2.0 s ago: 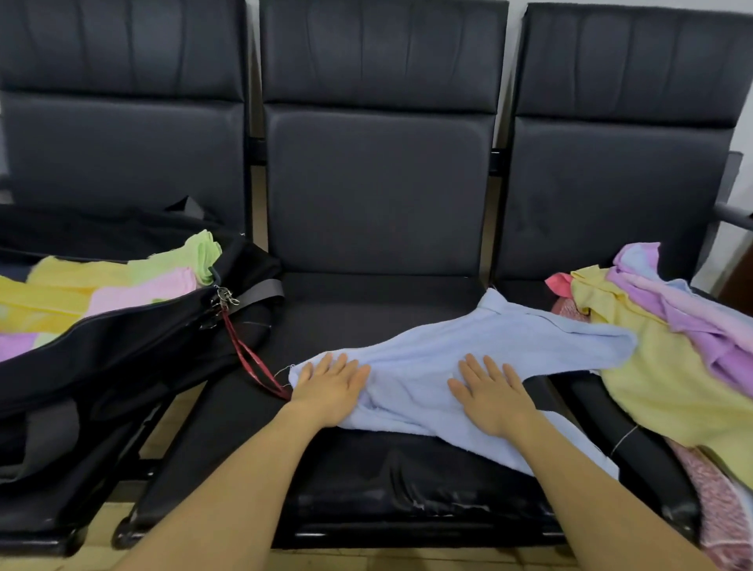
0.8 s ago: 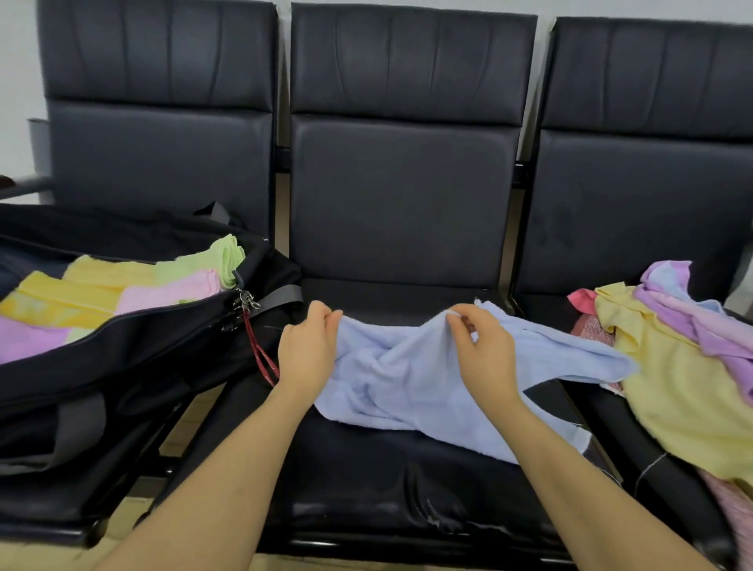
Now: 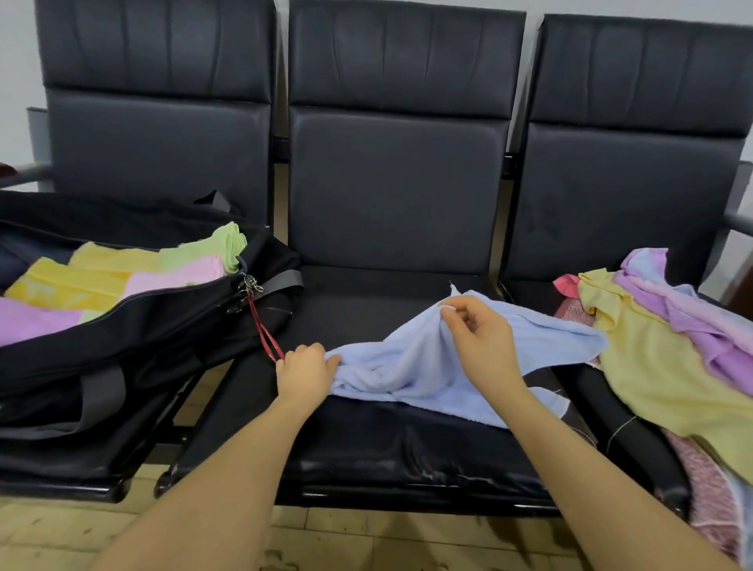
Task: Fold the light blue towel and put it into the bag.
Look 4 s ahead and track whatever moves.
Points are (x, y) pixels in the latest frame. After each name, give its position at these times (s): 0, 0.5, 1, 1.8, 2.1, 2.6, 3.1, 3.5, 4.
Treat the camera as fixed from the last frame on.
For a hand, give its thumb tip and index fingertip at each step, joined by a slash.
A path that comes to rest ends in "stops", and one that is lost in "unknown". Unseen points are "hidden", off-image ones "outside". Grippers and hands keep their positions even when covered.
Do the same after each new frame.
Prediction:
light blue towel: (438, 363) (423, 361) (432, 364) (427, 368) (425, 370) (438, 348) (423, 263) (429, 327) (423, 325)
left hand: (334, 351)/(320, 360) (330, 294)/(331, 299) (326, 290)/(336, 267) (339, 331)/(349, 321) (326, 305)/(334, 308) (297, 219)/(312, 201) (241, 66)/(244, 21) (267, 97)/(266, 60) (261, 199)/(283, 161)
right hand: (446, 310)/(438, 313) (450, 290)/(439, 280) (485, 295)/(473, 270) (448, 365)/(470, 379) (450, 323)/(462, 332) (551, 229)/(559, 231) (674, 103)/outside (686, 118)/(688, 89) (618, 205)/(627, 153)

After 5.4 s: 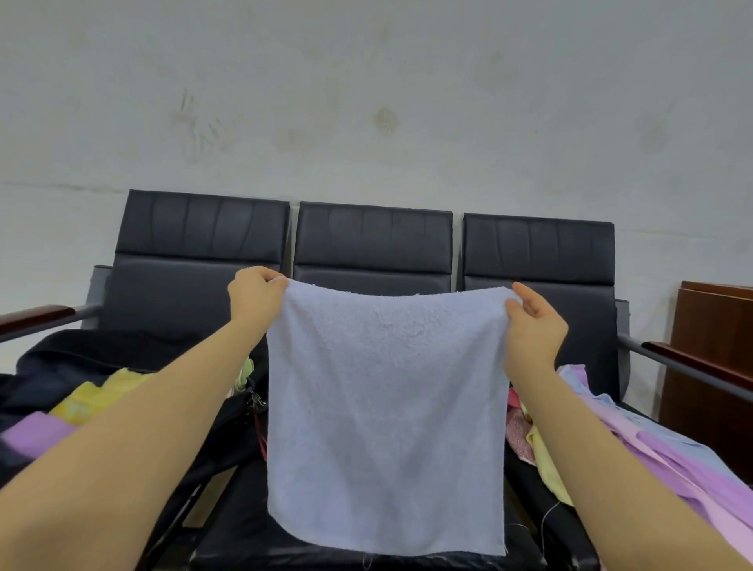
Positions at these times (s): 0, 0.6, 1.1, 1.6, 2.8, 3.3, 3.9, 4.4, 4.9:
light blue towel: (388, 418) (383, 426) (390, 397) (401, 408) (397, 428) (395, 330) (392, 436) (386, 469) (380, 468)
left hand: (275, 280)/(283, 280) (278, 289)/(275, 296) (283, 255)/(286, 260) (281, 260)/(282, 259) (293, 302)/(294, 308) (307, 276)/(315, 277) (298, 381)/(300, 391) (303, 431)/(295, 438) (315, 426)/(304, 419)
right hand: (513, 303)/(517, 284) (498, 319)/(492, 313) (529, 282)/(525, 275) (547, 273)/(542, 269) (515, 317)/(510, 313) (485, 289)/(483, 286) (494, 383)/(489, 383) (468, 423)/(463, 427) (444, 410)/(444, 406)

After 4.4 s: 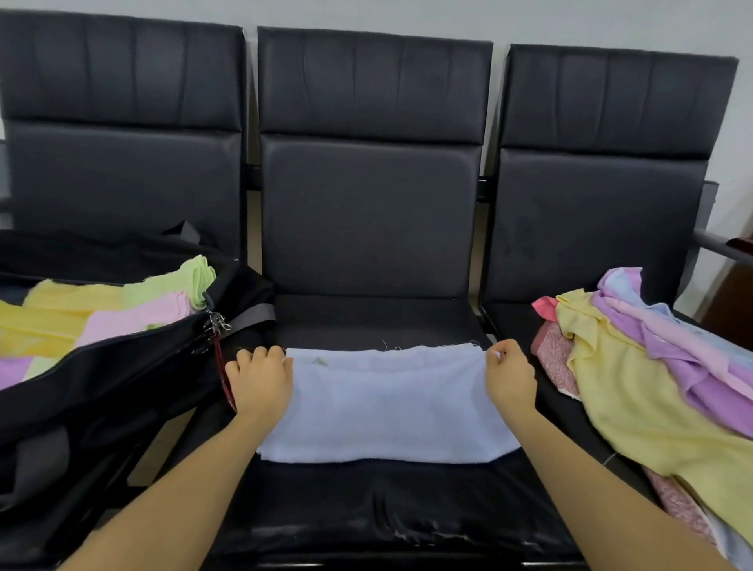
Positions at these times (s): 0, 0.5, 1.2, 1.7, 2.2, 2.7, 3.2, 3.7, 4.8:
light blue towel: (388, 406) (382, 400) (397, 422) (391, 425) (342, 418) (381, 419) (408, 420) (383, 408) (384, 399)
left hand: (281, 360)/(273, 367) (299, 350)/(285, 342) (360, 421)/(352, 397) (308, 398)/(291, 380) (293, 352)/(280, 326) (379, 359)/(368, 332) (405, 357)/(395, 346) (360, 397)/(362, 376) (367, 435)/(374, 422)
right hand: (498, 351)/(491, 356) (464, 331)/(465, 326) (427, 421)/(427, 391) (416, 422)/(408, 399) (355, 419)/(356, 389) (413, 417)/(413, 399) (448, 377)/(443, 368) (400, 398)/(397, 379) (417, 437)/(410, 426)

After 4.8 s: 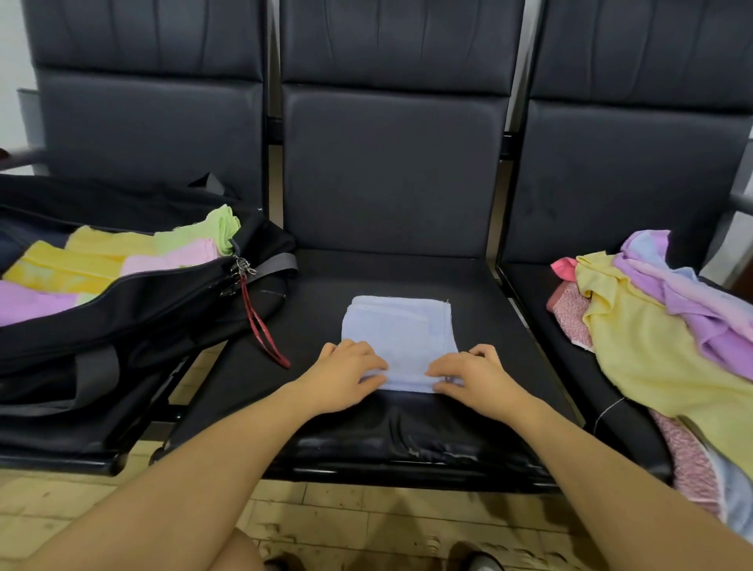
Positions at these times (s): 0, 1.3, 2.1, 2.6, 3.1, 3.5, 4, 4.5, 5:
light blue towel: (400, 341) (401, 343) (405, 339) (405, 337) (409, 344) (406, 338) (405, 344) (399, 347) (346, 316)
left hand: (384, 372)/(390, 363) (380, 364)/(368, 336) (385, 374)/(380, 374) (385, 372)/(373, 369) (377, 343)/(373, 330) (363, 307)/(347, 293) (368, 302)/(350, 309) (375, 319)/(356, 317) (309, 288)/(291, 293)
right hand: (431, 377)/(424, 368) (407, 344)/(412, 322) (415, 380)/(415, 372) (428, 350)/(428, 359) (438, 380)/(452, 377) (438, 324)/(445, 321) (426, 327)/(452, 323) (422, 332)/(438, 326) (371, 294)/(390, 287)

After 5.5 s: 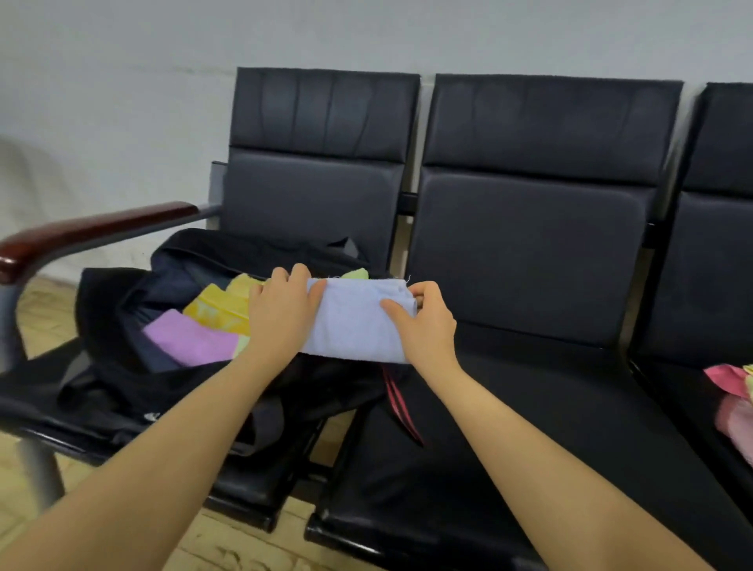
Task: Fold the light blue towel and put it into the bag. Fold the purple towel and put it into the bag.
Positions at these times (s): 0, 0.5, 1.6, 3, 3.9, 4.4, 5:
light blue towel: (353, 319) (275, 321) (293, 328) hidden hidden hidden hidden
left hand: (313, 280)/(295, 283) (260, 301)/(248, 308) (297, 310)/(298, 294) outside outside outside outside
right hand: (383, 298)/(403, 296) (316, 300)/(325, 299) (337, 319)/(343, 313) outside outside outside outside

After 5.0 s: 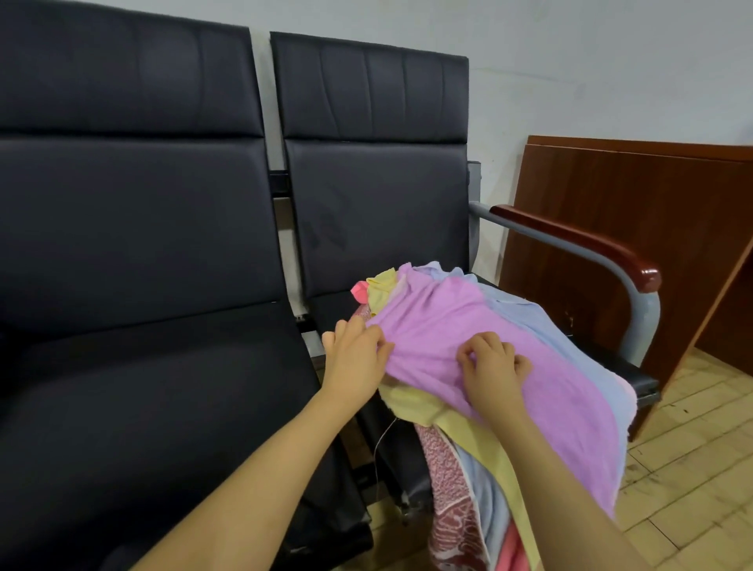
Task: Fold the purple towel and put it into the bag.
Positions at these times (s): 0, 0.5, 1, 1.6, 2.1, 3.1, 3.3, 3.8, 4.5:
purple towel: (494, 371) (447, 418) (277, 458) (221, 455) (198, 446) (149, 452) (103, 467) (56, 488) (78, 480)
left hand: (389, 334)/(380, 341) (243, 347)/(245, 356) (50, 405)/(51, 414) (85, 467)/(97, 469) (105, 495)/(134, 469) (75, 452)/(75, 463) (3, 418)/(8, 432) (30, 406)/outside outside
right hand: (467, 351)/(465, 357) (358, 339)/(343, 348) (179, 418)/(186, 423) (176, 440)/(180, 450) (176, 468)/(191, 440) (186, 385)/(182, 394) (175, 370)/(164, 360) (169, 357)/(167, 342) outside/(41, 487)

